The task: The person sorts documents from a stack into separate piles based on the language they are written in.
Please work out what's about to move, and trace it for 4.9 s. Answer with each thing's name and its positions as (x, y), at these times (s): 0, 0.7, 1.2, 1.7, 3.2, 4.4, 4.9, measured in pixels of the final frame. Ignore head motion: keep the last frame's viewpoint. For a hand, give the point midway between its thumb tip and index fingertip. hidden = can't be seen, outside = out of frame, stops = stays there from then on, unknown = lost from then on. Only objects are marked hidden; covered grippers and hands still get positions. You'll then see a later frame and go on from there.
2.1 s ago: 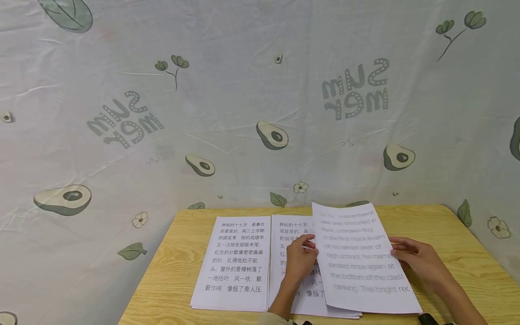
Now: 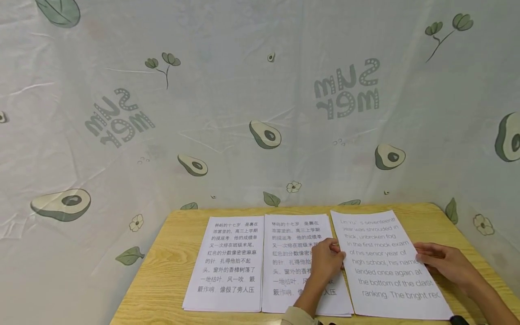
left hand: (347, 247) (307, 239) (280, 239) (269, 243) (274, 246) stops
right hand: (420, 249) (390, 248) (358, 248) (341, 249) (339, 253) (341, 254) (342, 250)

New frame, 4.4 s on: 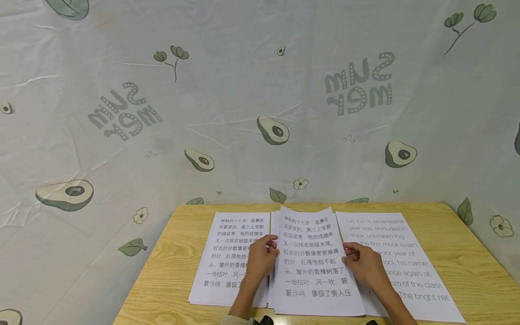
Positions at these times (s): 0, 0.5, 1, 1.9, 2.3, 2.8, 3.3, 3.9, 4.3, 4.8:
white sheet with Chinese text: (314, 259) (315, 256) (314, 254) (314, 253) (291, 252) (269, 252) (252, 250) (239, 252) (237, 253) (236, 256)
left hand: (283, 244) (281, 241) (281, 239) (280, 239) (260, 238) (242, 238) (226, 237) (215, 236) (213, 238) (211, 238)
right hand: (348, 252) (349, 248) (351, 247) (352, 246) (329, 245) (306, 247) (288, 246) (275, 246) stops

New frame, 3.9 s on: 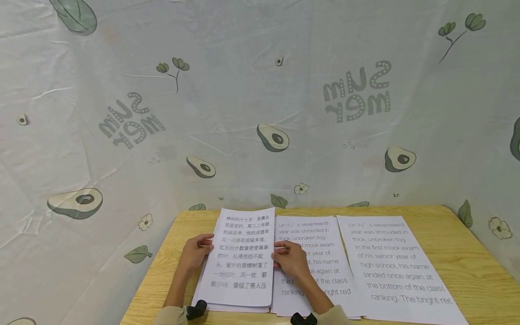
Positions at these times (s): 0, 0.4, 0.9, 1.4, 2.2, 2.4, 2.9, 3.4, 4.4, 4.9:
left hand: (218, 241) (215, 243) (214, 243) (225, 239) (271, 243) (276, 244) (279, 246) (280, 248) (285, 245) (282, 244)
right hand: (277, 250) (273, 252) (274, 252) (291, 253) (340, 248) (348, 248) (352, 254) (347, 256) (345, 252) (347, 251)

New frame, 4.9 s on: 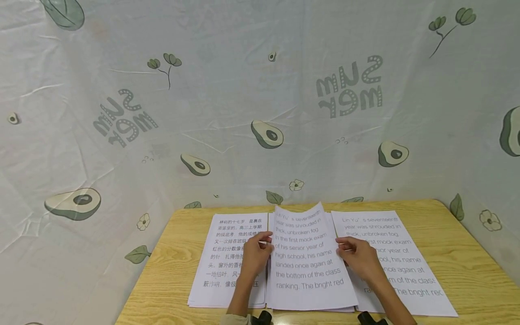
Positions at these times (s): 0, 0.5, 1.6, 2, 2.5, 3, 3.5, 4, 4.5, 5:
white sheet with English text: (306, 255) (308, 251) (341, 251) (355, 254) (375, 257) (385, 256) stops
left hand: (277, 240) (276, 237) (305, 239) (319, 240) (337, 240) (347, 239) (351, 239) (352, 239) (334, 235) (305, 238)
right hand: (341, 246) (346, 243) (380, 242) (396, 245) (413, 248) (423, 247) (426, 248) (427, 249) (414, 248) (368, 249)

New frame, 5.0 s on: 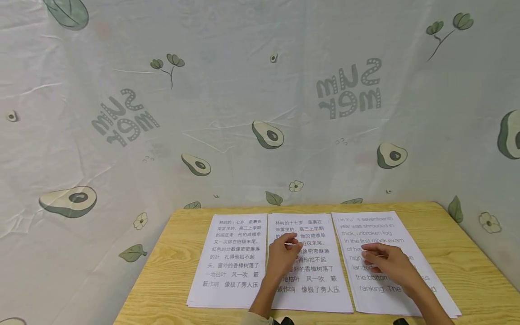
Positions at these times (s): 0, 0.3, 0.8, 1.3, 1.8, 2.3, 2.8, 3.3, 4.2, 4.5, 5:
white sheet with Chinese text: (306, 259) (306, 259) (306, 259) (306, 259) (306, 259) (306, 259) (306, 258) (305, 256) (296, 251) (280, 249) (255, 251)
left hand: (305, 239) (286, 240) (270, 242) (273, 244) (274, 246) (275, 247) (278, 245) (279, 246) (266, 241) (251, 240) (228, 243)
right hand: (368, 250) (351, 251) (341, 250) (342, 251) (342, 254) (341, 254) (340, 252) (340, 250) (334, 247) (318, 247) (292, 247)

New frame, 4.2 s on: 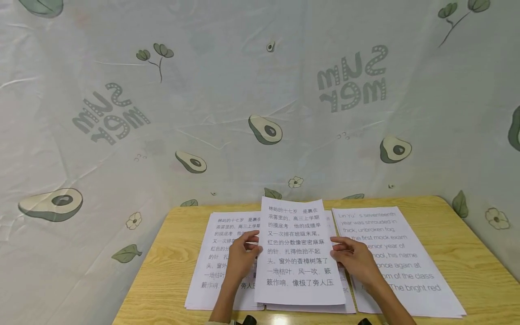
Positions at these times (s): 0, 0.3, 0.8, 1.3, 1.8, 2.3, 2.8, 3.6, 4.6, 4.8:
white sheet with Chinese text: (297, 250) (279, 249) (254, 251) (237, 252) (232, 254) stops
left hand: (265, 240) (250, 240) (226, 243) (211, 244) (207, 245) (203, 245) (223, 241) (263, 237) (275, 241) (275, 242)
right hand: (336, 246) (318, 246) (292, 247) (274, 248) (269, 249) (269, 249) (290, 249) (330, 243) (343, 247) (343, 248)

